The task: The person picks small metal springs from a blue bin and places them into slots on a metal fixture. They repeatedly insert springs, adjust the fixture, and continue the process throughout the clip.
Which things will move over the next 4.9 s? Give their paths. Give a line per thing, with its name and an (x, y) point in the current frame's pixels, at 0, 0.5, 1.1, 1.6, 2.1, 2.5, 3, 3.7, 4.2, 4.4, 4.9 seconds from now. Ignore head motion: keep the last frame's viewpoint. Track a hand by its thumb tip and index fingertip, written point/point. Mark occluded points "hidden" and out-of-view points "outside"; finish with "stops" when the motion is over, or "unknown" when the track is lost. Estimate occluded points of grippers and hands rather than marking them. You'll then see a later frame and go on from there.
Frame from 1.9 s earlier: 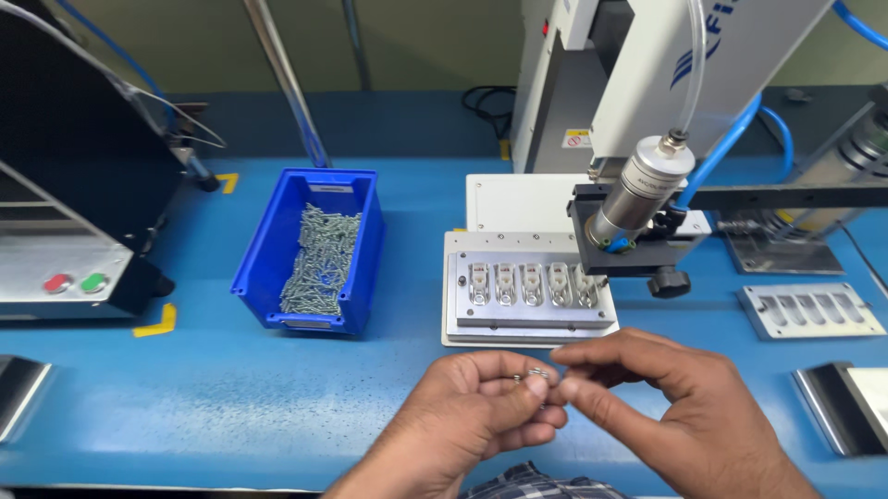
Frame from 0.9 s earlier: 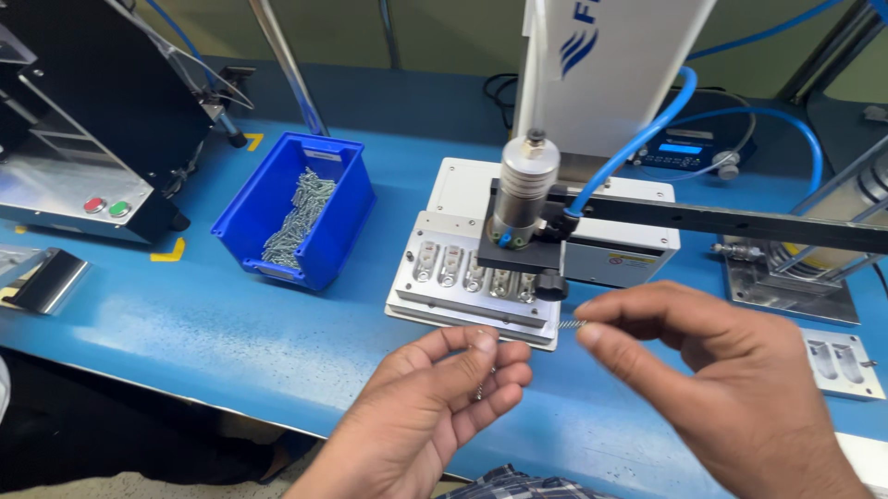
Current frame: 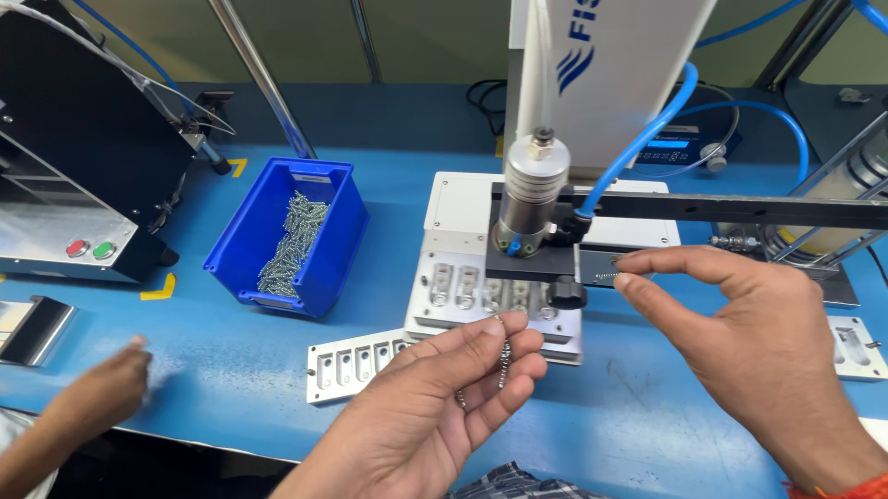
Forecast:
bunch of small metal springs: (502, 355) (468, 356) (449, 338) (445, 336) (435, 346) (434, 350) (432, 352) (436, 358) (433, 360) (430, 362) (422, 367)
small metal spring: (606, 276) (582, 282) (616, 289) (608, 282) (590, 282) (597, 287) (606, 277) (636, 281) (605, 292) (615, 284) (693, 259)
left hand: (490, 322)/(516, 331) (458, 347)/(484, 348) (440, 322)/(468, 320) (432, 323)/(461, 316) (423, 329)/(448, 331) (421, 328)/(448, 334) (420, 331)/(451, 335) (426, 333)/(451, 337) (421, 338)/(446, 343) (416, 340)/(444, 344) (410, 343)/(434, 347)
right hand: (630, 290)/(632, 270) (586, 292)/(589, 277) (642, 304)/(647, 292) (620, 299)/(630, 287) (599, 298)/(602, 281) (604, 304)/(611, 294) (621, 277)/(622, 277) (661, 287)/(659, 278) (619, 301)/(638, 303) (630, 286)/(646, 293) (722, 262)/(709, 268)

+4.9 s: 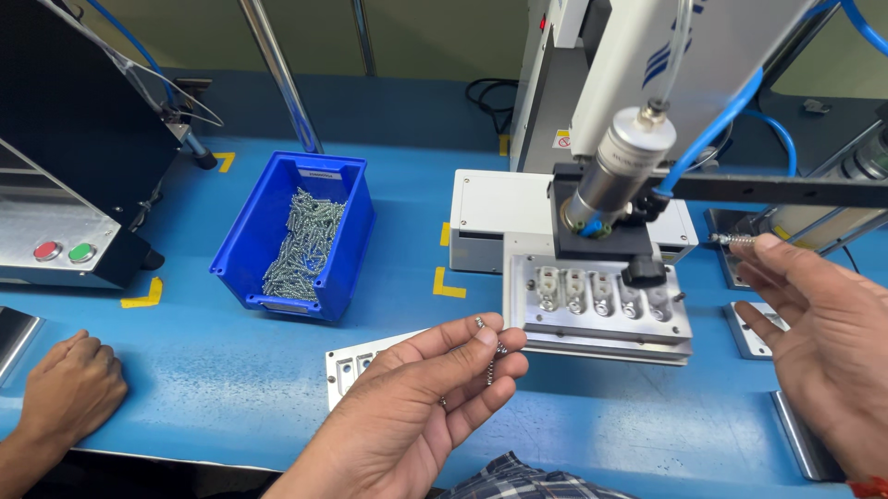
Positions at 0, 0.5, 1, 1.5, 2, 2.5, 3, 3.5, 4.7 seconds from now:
bunch of small metal springs: (494, 351) (465, 346) (439, 334) (437, 335) (448, 328) (493, 332) (503, 290) (500, 281) (447, 316)
small metal spring: (738, 241) (597, 267) (549, 281) (556, 279) hidden hidden hidden hidden hidden
left hand: (485, 326)/(501, 331) (451, 328)/(471, 329) (422, 318)/(444, 321) (420, 319)/(442, 320) (425, 309)/(450, 315) (471, 308)/(493, 316) (493, 289)/(501, 284) (502, 292)/(496, 293) (438, 304)/(451, 301)
right hand: (769, 243)/(753, 249) (619, 271)/(626, 257) (561, 285)/(567, 277) (565, 286)/(574, 278) (531, 288)/(534, 254) (519, 344)/(511, 313) (554, 269)/(541, 275) (540, 268)/(522, 291) (523, 273)/(535, 263)

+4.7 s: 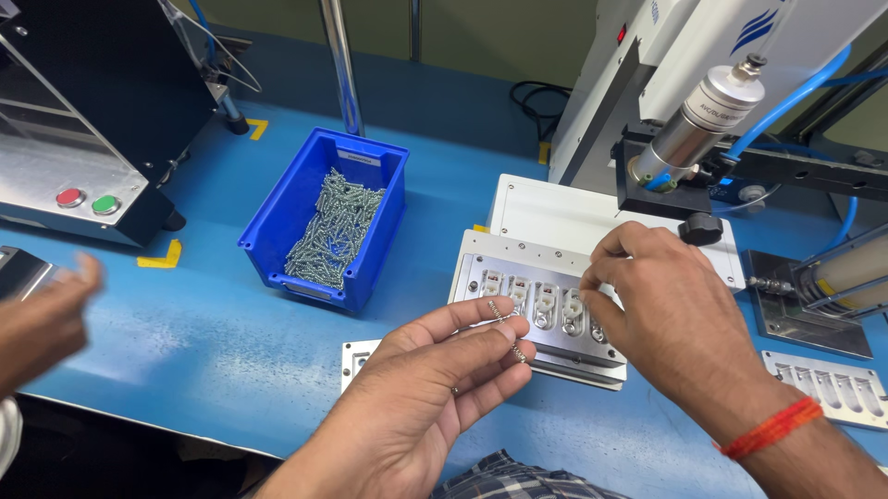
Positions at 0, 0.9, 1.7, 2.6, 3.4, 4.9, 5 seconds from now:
bunch of small metal springs: (508, 330) (490, 335) (551, 396) (473, 346) hidden hidden hidden
left hand: (504, 317)/(509, 314) (486, 332)/(500, 318) (549, 368)/(549, 339) (459, 327)/(470, 326) (417, 374)/(429, 376) (444, 479)/(437, 456) (444, 477)/(436, 463)
right hand: (579, 294)/(591, 285) (583, 297)/(594, 295) (563, 348)/(549, 340) (556, 304)/(564, 293) (453, 408)/(449, 366) (593, 419)/(593, 406) (623, 359)/(626, 341)

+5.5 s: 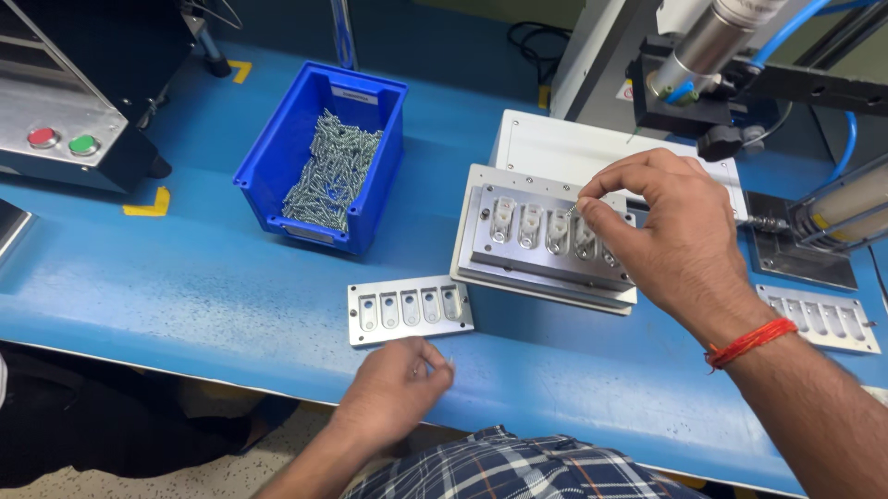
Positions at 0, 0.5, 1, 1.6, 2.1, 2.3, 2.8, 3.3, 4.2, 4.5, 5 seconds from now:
metal fixture loaded with clear parts: (555, 236) (555, 236) (555, 236) (555, 236) (555, 236) (555, 236) (555, 236) (555, 236) (555, 236) (549, 233) (357, 120)
bunch of small metal springs: (423, 367) (414, 273) (436, 241) (458, 224) (523, 234) (468, 276) (388, 339) (453, 259) hidden hidden hidden
left hand: (448, 373)/(436, 375) (411, 269)/(393, 295) (430, 231)/(433, 255) (454, 216)/(458, 239) (512, 220)/(487, 247) (496, 224)/(474, 247) (397, 308)/(401, 299) (458, 270)/(459, 214) (424, 287)/(385, 233) (398, 295)/(364, 250) (311, 340)/(275, 312)
right hand: (587, 208)/(594, 210) (567, 227)/(573, 224) (570, 222)/(579, 218) (530, 227)/(524, 193) (553, 221)/(530, 219) (562, 200)/(543, 200) (546, 219)/(551, 212) (505, 241)/(492, 206) (519, 215)/(520, 207) (520, 292)/(531, 191) (384, 184)/(408, 107)

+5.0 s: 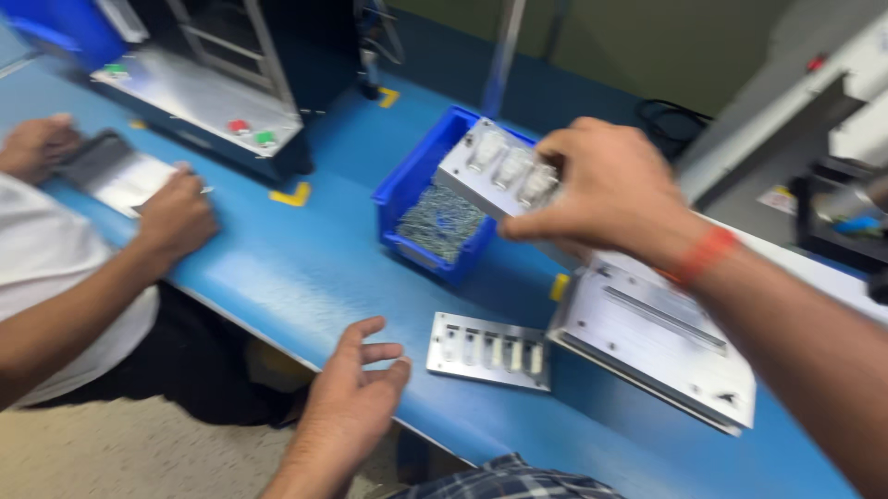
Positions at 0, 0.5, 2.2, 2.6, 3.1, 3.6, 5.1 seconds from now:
metal fixture loaded with clear parts: (516, 180) (415, 189) hidden (201, 184) (201, 184) (201, 184) hidden
metal fixture loaded with clear parts: hidden hidden hidden (825, 353) (866, 359) stops
left hand: (409, 361)/(380, 324) (346, 403)/(314, 369) (546, 367)/(514, 304) (600, 402)/(575, 288) (588, 447)/(596, 318) (586, 462)/(563, 329) (444, 228)/(443, 212)
right hand: (515, 237)/(550, 169) (405, 207)/(437, 151) unknown

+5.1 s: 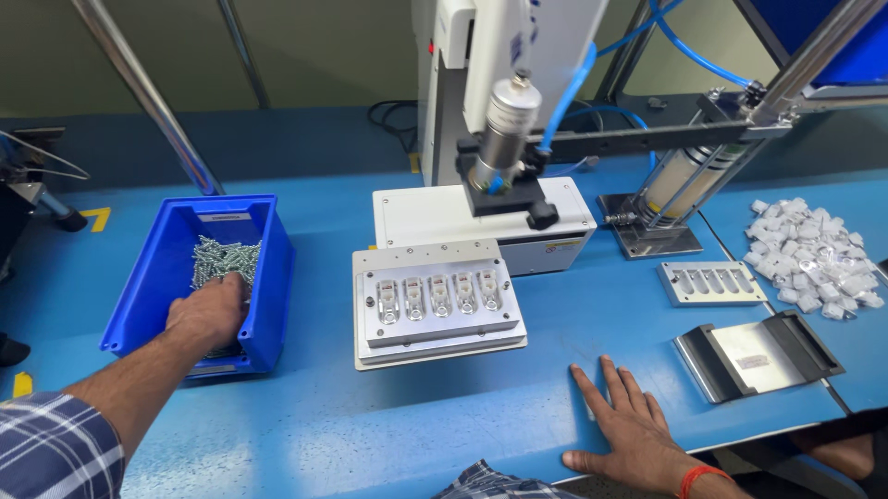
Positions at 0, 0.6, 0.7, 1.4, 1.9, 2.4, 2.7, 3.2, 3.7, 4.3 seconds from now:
bunch of small metal springs: hidden (225, 285) (217, 286) (214, 283) (236, 299) (239, 296) (241, 294) (223, 303) (230, 298) (225, 296)
left hand: (242, 306)/(235, 291) (213, 273)/(224, 276) (202, 273)/(218, 274) (187, 268)/(216, 257) (241, 300)/(226, 303) (246, 311)/(234, 314) (243, 291)/(235, 310) (203, 289)/(212, 297) (222, 290)/(231, 296) (220, 297)/(231, 290)

